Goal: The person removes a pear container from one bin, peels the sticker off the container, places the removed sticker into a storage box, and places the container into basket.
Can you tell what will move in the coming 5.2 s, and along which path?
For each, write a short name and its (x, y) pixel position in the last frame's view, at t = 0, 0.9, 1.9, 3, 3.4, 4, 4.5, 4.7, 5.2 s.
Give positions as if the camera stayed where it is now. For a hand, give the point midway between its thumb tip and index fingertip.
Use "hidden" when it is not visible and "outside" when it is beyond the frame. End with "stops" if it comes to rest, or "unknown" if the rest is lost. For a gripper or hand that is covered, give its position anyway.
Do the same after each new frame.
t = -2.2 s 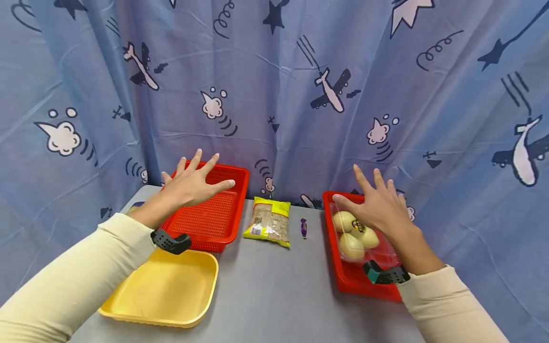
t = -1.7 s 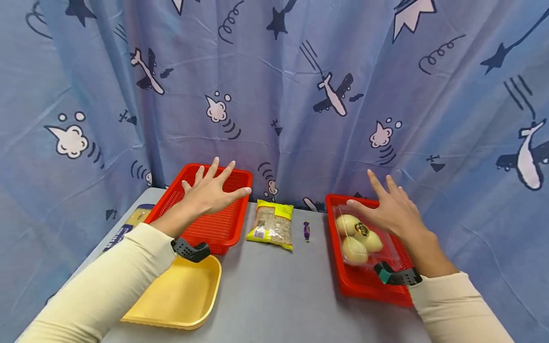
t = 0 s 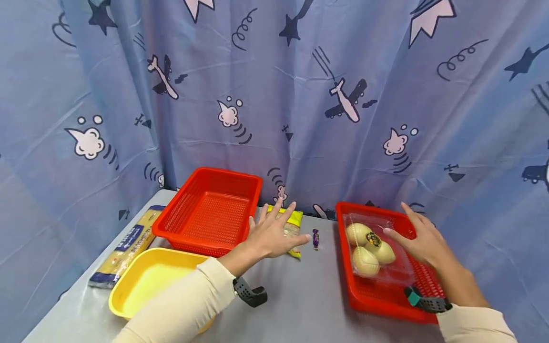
left hand: (311, 218) (343, 242) (371, 267) (376, 278) stops
right hand: (404, 216) (405, 226) (407, 228) (407, 235) (403, 238) (401, 244) stops

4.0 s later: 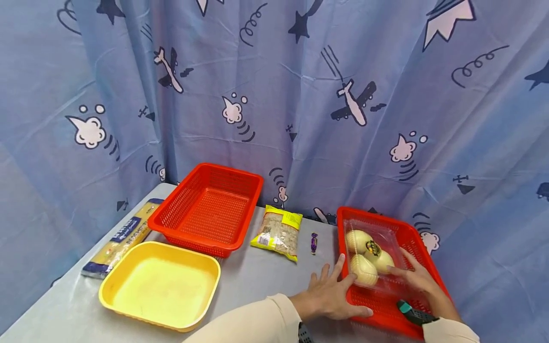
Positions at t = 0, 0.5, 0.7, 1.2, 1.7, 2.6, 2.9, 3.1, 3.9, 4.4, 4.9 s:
clear plastic container of pears: (376, 255) (376, 256) (376, 255) (376, 255) (377, 257) (380, 254) (387, 253) (389, 254) (393, 251) (388, 246) (378, 241)
round yellow and black sticker: (373, 249) (373, 249) (373, 249) (372, 249) (372, 247) (376, 244) (383, 242) (386, 242) (390, 237) (387, 232) (377, 226)
left hand: (375, 290) (375, 291) (375, 291) (374, 291) (375, 291) (374, 290) (373, 284) (369, 284) (369, 280) (364, 242) (366, 228)
right hand: (403, 255) (403, 258) (399, 260) (401, 258) (405, 257) (412, 255) (419, 253) (422, 254) (430, 248) (428, 244) (418, 237)

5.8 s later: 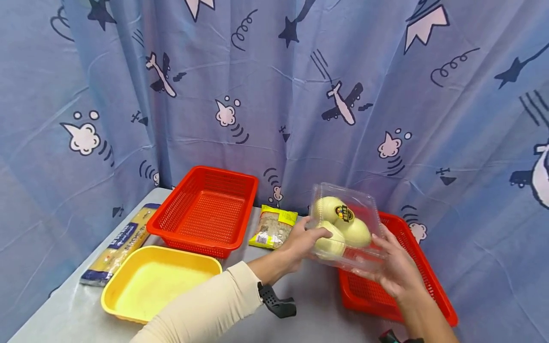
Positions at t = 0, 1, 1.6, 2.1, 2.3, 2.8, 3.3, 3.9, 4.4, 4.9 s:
clear plastic container of pears: (345, 227) (313, 238) (302, 247) (295, 257) (293, 261) (287, 270) (284, 276) (282, 279) stops
round yellow and black sticker: (344, 213) (313, 223) (303, 233) (296, 244) (293, 249) (288, 258) (285, 264) (283, 270) stops
left hand: (332, 224) (298, 236) (286, 248) (280, 259) (280, 263) (274, 274) (271, 281) (268, 286) stops
right hand: (383, 225) (352, 239) (342, 249) (336, 260) (333, 263) (327, 272) (324, 279) (321, 284) (319, 284) (324, 282)

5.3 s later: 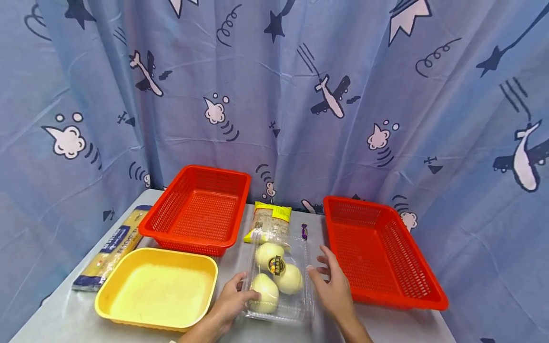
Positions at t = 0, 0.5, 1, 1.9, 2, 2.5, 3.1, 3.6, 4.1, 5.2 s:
round yellow and black sticker: (276, 266) (276, 266) (276, 266) (276, 266) (276, 266) (274, 266) (274, 267) (275, 266) (278, 260) (278, 254)
left hand: (263, 283) (263, 282) (264, 283) (263, 283) (264, 282) (264, 283) (263, 283) (263, 283) (263, 282) (255, 273)
right hand: (322, 255) (308, 236) (292, 238) (284, 251) (283, 251) (284, 250) (282, 259) (283, 257) (290, 254) (294, 255)

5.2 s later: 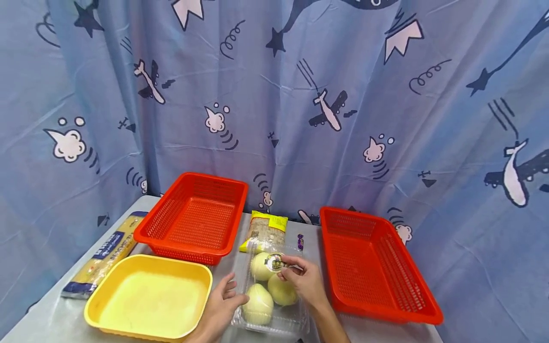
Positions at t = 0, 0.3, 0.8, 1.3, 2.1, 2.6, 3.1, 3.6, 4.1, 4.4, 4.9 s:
round yellow and black sticker: (274, 263) (274, 263) (274, 264) (273, 265) (274, 265) (274, 266) (274, 266) (274, 264) (281, 256) (283, 251) (275, 243)
left hand: (250, 281) (240, 272) (211, 253) (184, 251) (152, 260) (138, 272) (137, 282) (135, 291) (131, 295) stops
right hand: (290, 264) (289, 265) (289, 267) (289, 266) (289, 267) (289, 267) (289, 267) (289, 265) (296, 258) (298, 253) (289, 247)

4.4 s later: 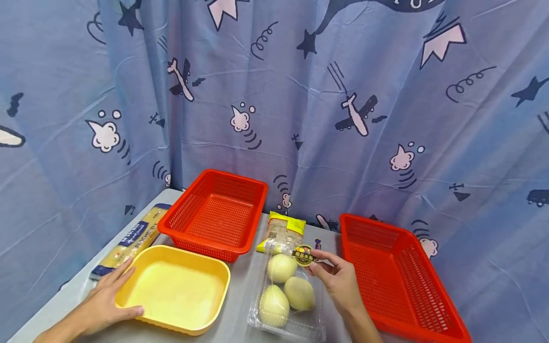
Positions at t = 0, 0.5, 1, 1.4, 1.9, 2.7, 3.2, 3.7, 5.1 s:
round yellow and black sticker: (304, 255) (296, 247) (282, 240) (265, 235) (249, 232) (227, 232) (212, 238) (204, 245) (180, 258)
right hand: (319, 259) (311, 252) (298, 246) (281, 240) (265, 237) (242, 237) (227, 242) (219, 247) (196, 260)

